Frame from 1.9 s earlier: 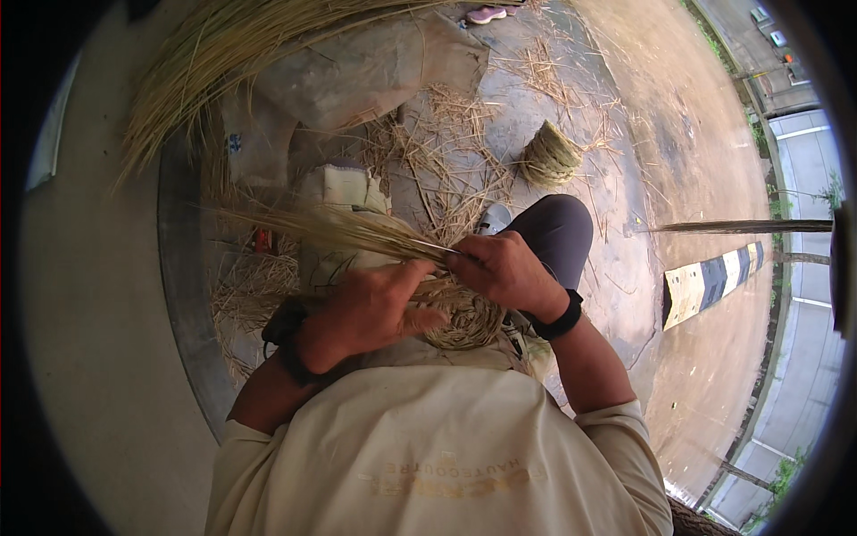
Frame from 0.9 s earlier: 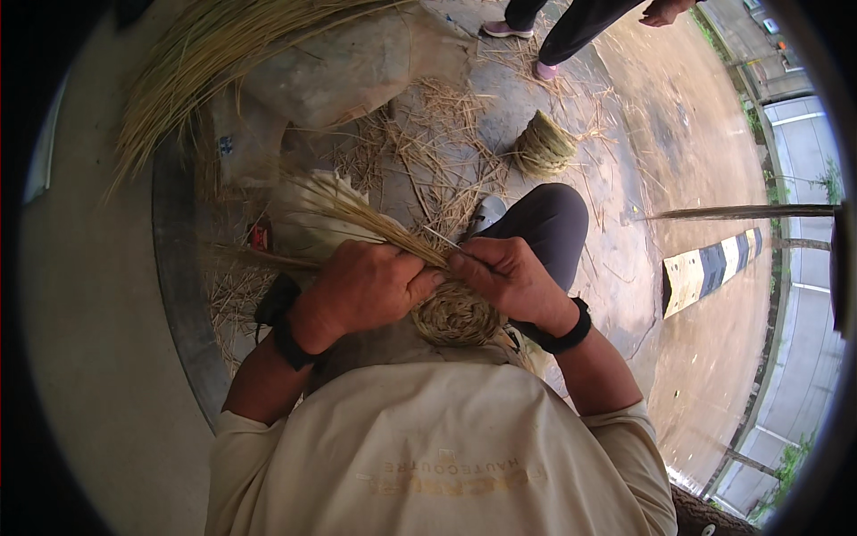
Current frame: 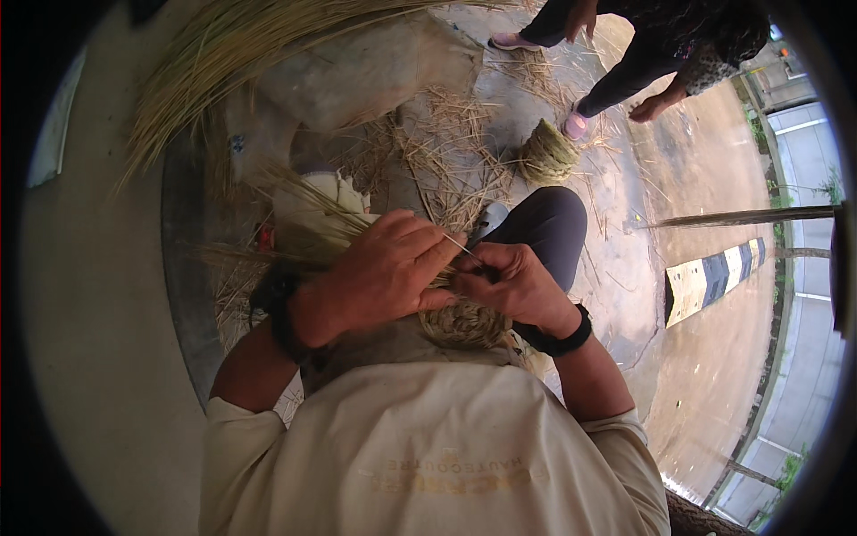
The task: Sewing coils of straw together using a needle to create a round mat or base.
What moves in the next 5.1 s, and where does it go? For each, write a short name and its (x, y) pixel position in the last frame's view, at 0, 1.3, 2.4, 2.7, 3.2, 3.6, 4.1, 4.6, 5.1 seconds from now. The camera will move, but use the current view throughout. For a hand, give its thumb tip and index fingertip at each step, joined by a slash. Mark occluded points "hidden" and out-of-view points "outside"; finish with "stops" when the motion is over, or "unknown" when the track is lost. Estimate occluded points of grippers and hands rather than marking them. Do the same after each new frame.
round coiled straw mat: (463, 319) (486, 287) (338, 203) (407, 241) (409, 227) (427, 241) (451, 255) (449, 302) (435, 276)
long metal sewing needle: (459, 245) (380, 362) (548, 238) (409, 263) (412, 262) (428, 269) (443, 301) (456, 330) (446, 300)
left hand: (450, 287)/(465, 243) (460, 282)/(454, 273) (308, 201)/(302, 205) (374, 238)/(367, 233) (385, 248)/(373, 232) (398, 259)/(387, 241) (415, 279)/(410, 260) (426, 314)/(414, 307) (386, 292)/(383, 272)
right hand: (461, 284)/(461, 282) (435, 350)/(413, 332) (558, 292)/(549, 266) (432, 294)/(423, 283) (433, 295)/(420, 296) (435, 288)/(434, 288) (436, 292)/(435, 297) (433, 253)/(433, 252) (586, 190)/(565, 184)

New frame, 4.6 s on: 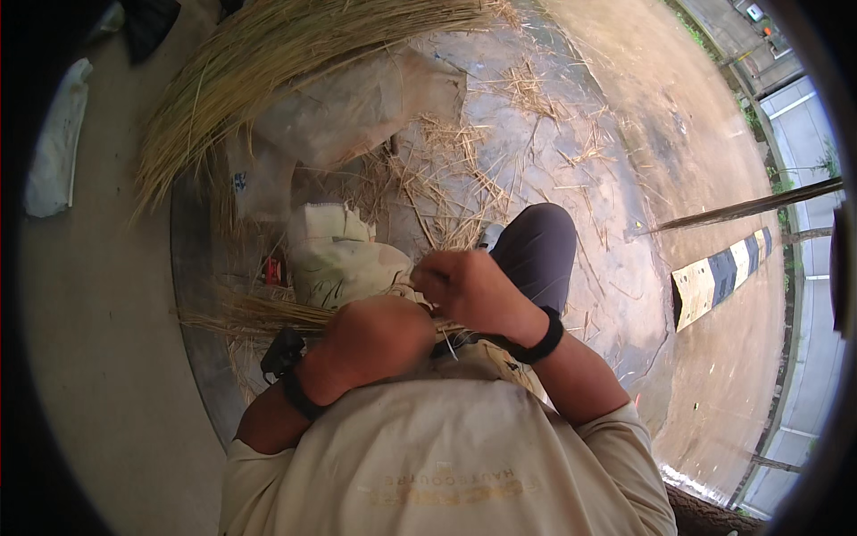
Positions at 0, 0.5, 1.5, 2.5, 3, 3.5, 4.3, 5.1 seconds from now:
round coiled straw mat: (442, 322) (427, 298) (402, 327) (405, 322) (422, 327) (412, 307) (379, 311) (400, 336)
long metal sewing needle: (450, 348) (438, 320) (411, 258) (391, 293) hidden hidden (688, 242) (378, 308)
left hand: (421, 334)/(408, 328) (382, 315)/(378, 297) (382, 319)/(400, 282) (367, 314)/(358, 308) (399, 311)/(392, 305) (387, 305)/(374, 300) (362, 298)/(342, 295) (399, 319)/(390, 308)
right hand: (423, 276)/(424, 276) (559, 205)/(537, 202) (429, 295)/(409, 277) (409, 312)/(418, 304) (436, 232)/(422, 241) (411, 384)/(388, 372) (696, 253)/(687, 245) (411, 330)/(385, 311)

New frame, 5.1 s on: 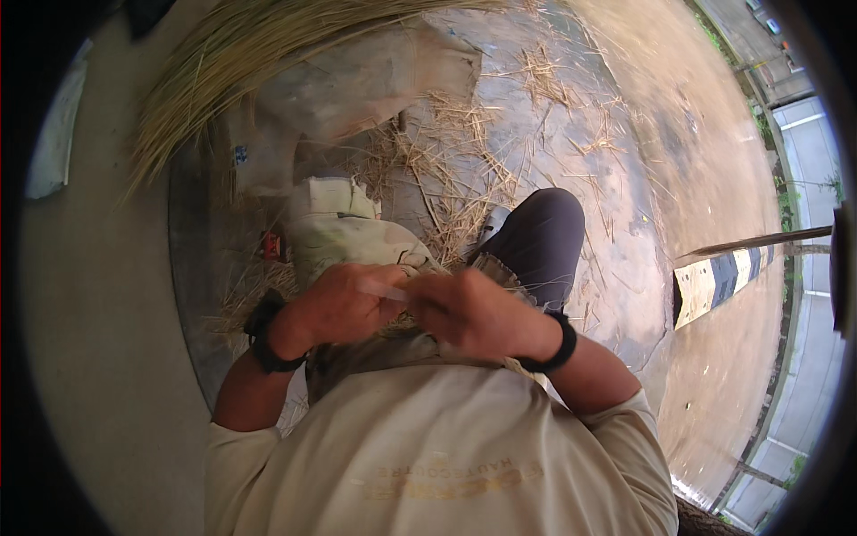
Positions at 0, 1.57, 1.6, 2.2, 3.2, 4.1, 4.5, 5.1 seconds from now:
round coiled straw mat: (404, 319) (428, 253) (432, 258) (417, 269) (233, 252) (408, 311) (407, 308) (423, 308)
long metal sewing needle: (383, 291) (417, 275) (427, 273) hidden (712, 224) (510, 236) (411, 265) (426, 209)
left hand: (404, 301)/(394, 289) (403, 277)/(393, 265) (406, 281)/(396, 270) (397, 288)/(389, 274) (214, 258)/(204, 256) (392, 292)/(413, 264) (384, 287)/(395, 267) (392, 288)/(392, 277)
right hand: (417, 315)/(391, 294) (423, 297)/(414, 297) (422, 294)/(413, 295) (434, 275)/(439, 266) (713, 246)/(710, 228) (484, 246)/(464, 265) (426, 285)/(438, 285) (461, 187)/(438, 192)

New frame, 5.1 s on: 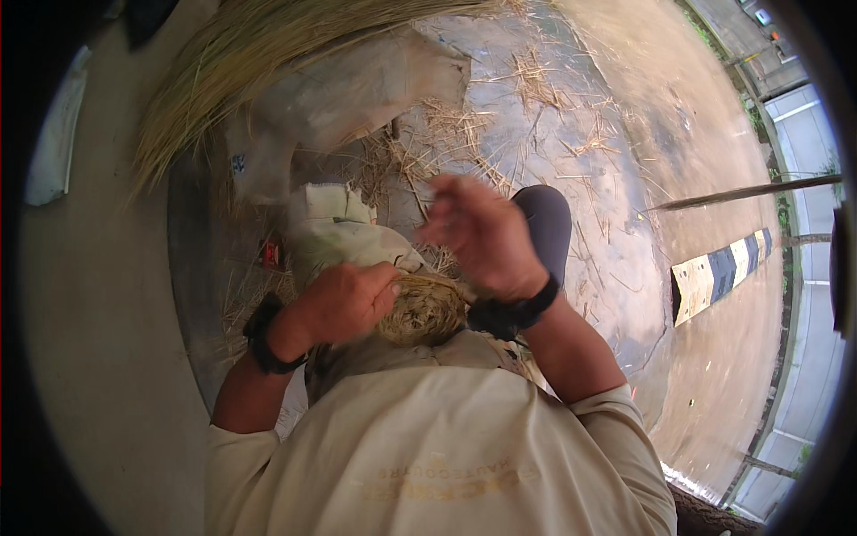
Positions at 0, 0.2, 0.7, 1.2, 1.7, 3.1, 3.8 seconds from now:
round coiled straw mat: (422, 308) (424, 291) (393, 274) (358, 232) (399, 252) (433, 306) (228, 290)
long metal sewing needle: (423, 209) (369, 391) (467, 254) (432, 266) (397, 278) hidden (712, 179)
left hand: (391, 289)/(391, 278) (391, 290)/(385, 280) (363, 262)/(358, 263) (326, 230)/(325, 229) (364, 253)/(360, 251) (399, 320)/(387, 314) (204, 287)/(195, 283)
right hand: (456, 188)/(434, 193) (384, 372)/(365, 359) (513, 283)/(492, 265) (604, 270)/(595, 252) (417, 300)/(410, 290) (410, 208)/(406, 208) (699, 192)/(692, 180)

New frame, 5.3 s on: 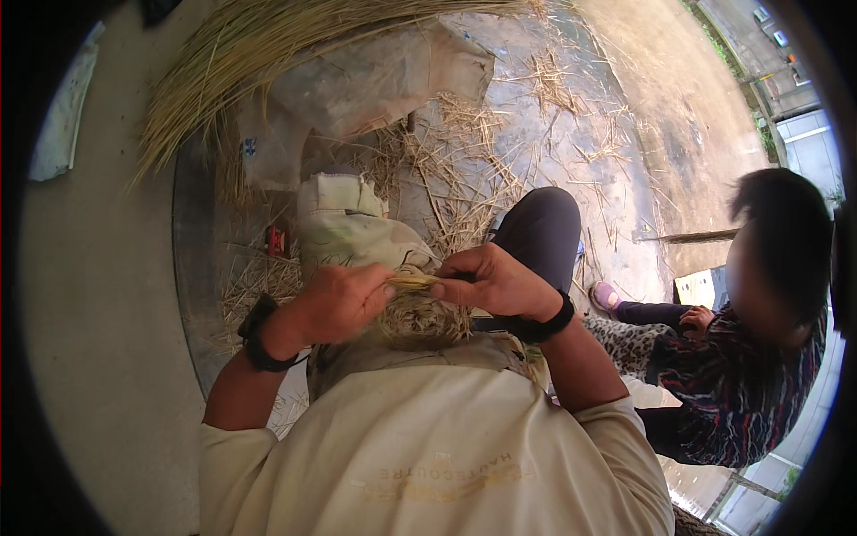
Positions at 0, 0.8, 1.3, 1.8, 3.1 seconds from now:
round coiled straw mat: (423, 310) (422, 293) (337, 252) (267, 227) (233, 218)
long metal sewing needle: (418, 269) (363, 398) (500, 262) (485, 269) (518, 242)
left hand: (388, 293)/(385, 282) (390, 292)/(397, 281) (311, 248)/(302, 246) (238, 230)/(237, 237) (206, 230)/(209, 234)
right hand: (433, 292)/(438, 292) (391, 381)/(374, 372) (526, 230)/(510, 211) (507, 296)/(496, 293) (553, 286)/(538, 274)

